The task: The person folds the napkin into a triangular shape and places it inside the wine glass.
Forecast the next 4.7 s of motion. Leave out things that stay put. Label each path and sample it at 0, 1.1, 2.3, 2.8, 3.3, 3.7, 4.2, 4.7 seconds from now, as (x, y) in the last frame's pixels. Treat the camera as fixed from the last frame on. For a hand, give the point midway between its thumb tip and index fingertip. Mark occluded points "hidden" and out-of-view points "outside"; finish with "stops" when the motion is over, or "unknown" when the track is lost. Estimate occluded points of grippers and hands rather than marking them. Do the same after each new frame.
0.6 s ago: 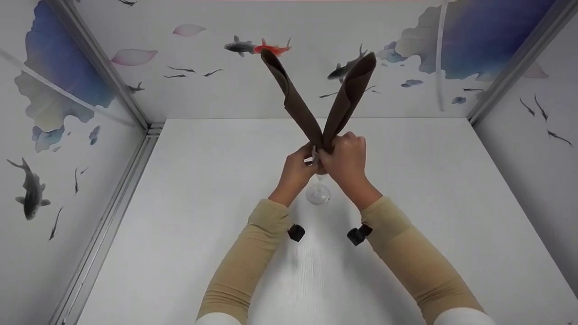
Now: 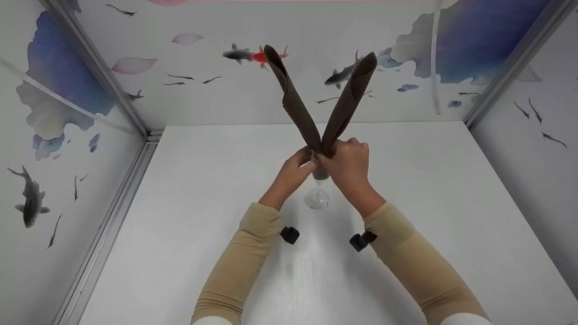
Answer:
left hand: (320, 152) (310, 137) (299, 140) (300, 141) (295, 149) (288, 155) (282, 170) unknown
right hand: (326, 156) (340, 150) (351, 146) (349, 146) (351, 150) (353, 153) (355, 162) unknown

